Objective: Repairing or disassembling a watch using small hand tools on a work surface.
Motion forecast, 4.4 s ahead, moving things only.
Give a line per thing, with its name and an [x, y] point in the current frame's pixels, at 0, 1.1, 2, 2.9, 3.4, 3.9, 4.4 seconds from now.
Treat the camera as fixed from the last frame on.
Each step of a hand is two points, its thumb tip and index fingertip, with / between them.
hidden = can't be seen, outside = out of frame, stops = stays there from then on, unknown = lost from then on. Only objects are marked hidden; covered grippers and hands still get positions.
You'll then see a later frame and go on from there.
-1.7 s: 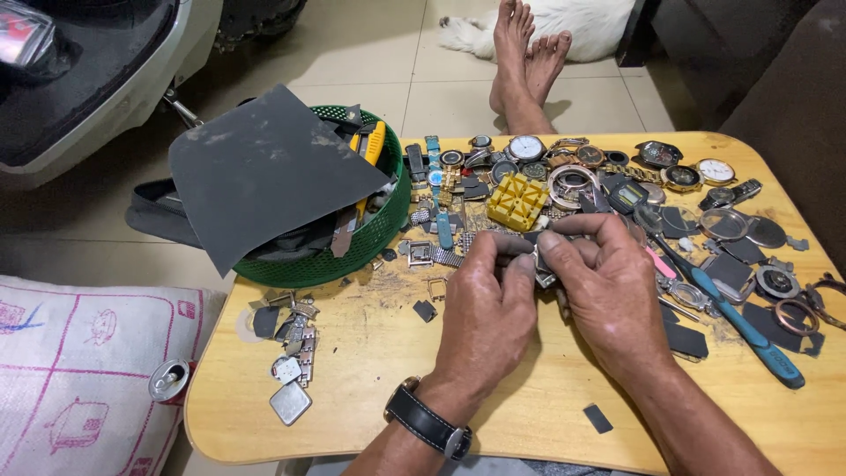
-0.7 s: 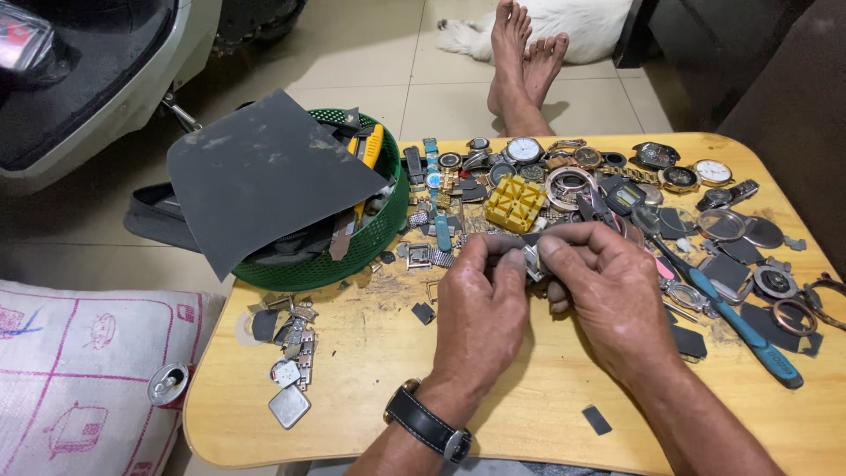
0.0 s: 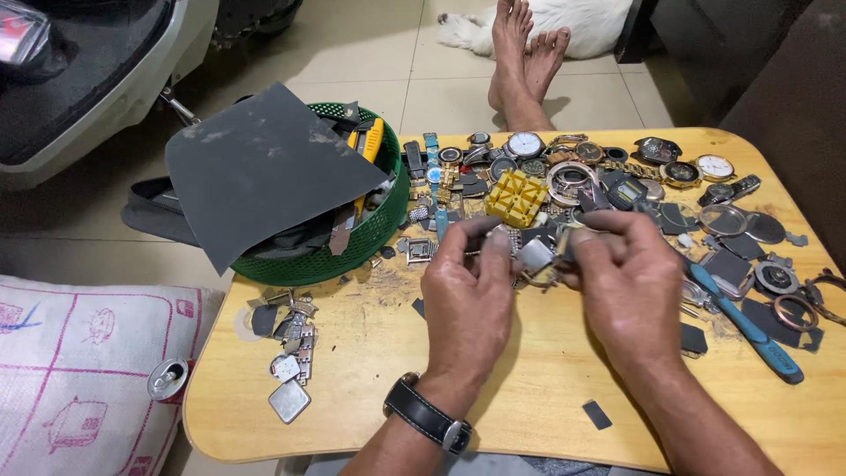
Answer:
small dark sandpaper pad: [568, 242] [539, 251] [541, 253] [537, 253] [537, 255] [543, 246] [546, 246]
left hand: [507, 245]/[501, 222] [525, 257]/[529, 253] [526, 257]/[528, 253] [526, 259]/[525, 252] [524, 257]/[524, 252] [528, 264]/[526, 248] [528, 259]/[519, 242]
right hand: [577, 242]/[588, 221] [547, 260]/[540, 238] [545, 268]/[551, 246] [541, 265]/[544, 254] [541, 266]/[545, 257] [548, 261]/[553, 249] [549, 261]/[557, 246]

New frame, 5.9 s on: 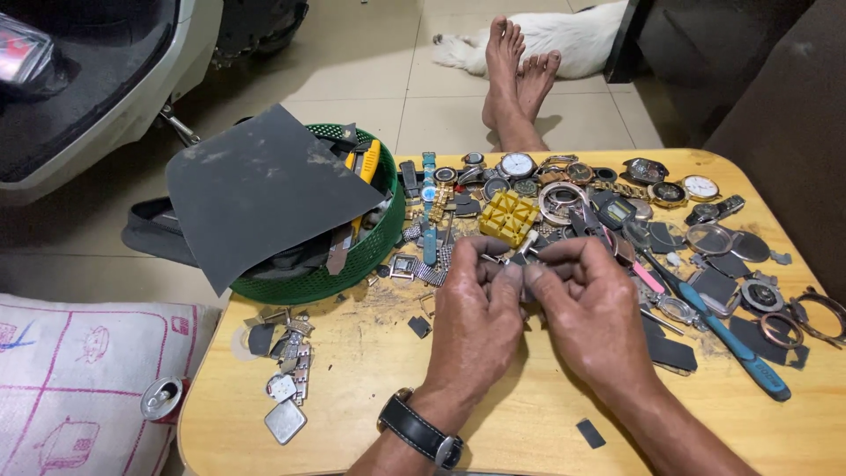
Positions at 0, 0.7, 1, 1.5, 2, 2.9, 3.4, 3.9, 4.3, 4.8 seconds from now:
small dark sandpaper pad: [525, 262] [543, 258] [540, 251] [537, 250] [533, 256] [525, 257] [528, 249] [522, 260] stops
left hand: [515, 275]/[511, 246] [517, 276]/[508, 239] [520, 279]/[522, 269] [518, 277]/[521, 269] [525, 280]/[536, 272] [506, 261]/[522, 254] [508, 264]/[525, 257] [502, 264]/[517, 258] [504, 264]/[517, 254] [506, 264]/[523, 258]
right hand: [533, 280]/[540, 265] [545, 270]/[549, 253] [544, 264]/[547, 251] [543, 264]/[547, 253] [540, 266]/[546, 248] [530, 244]/[533, 240] [543, 240]/[545, 235] [535, 251]/[536, 244] stops

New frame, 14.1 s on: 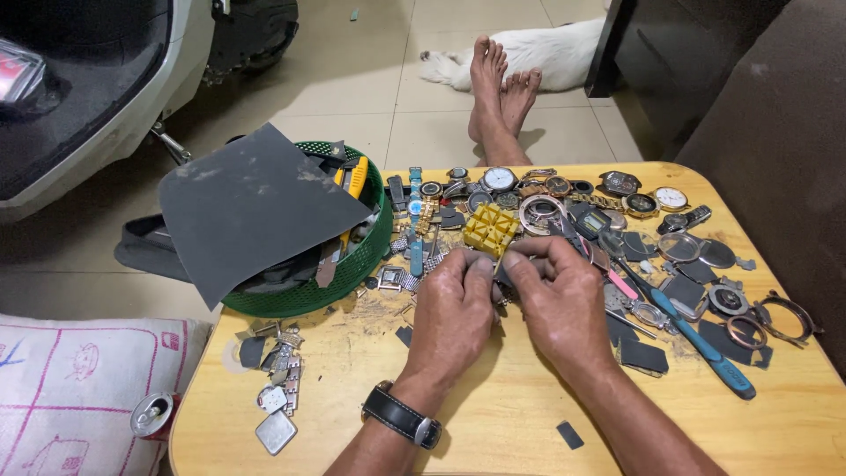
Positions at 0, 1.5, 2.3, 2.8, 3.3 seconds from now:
left hand: [480, 265]/[498, 270] [478, 266]/[497, 272] [475, 262]/[494, 270] [475, 261]/[495, 269] [496, 275]/[514, 271]

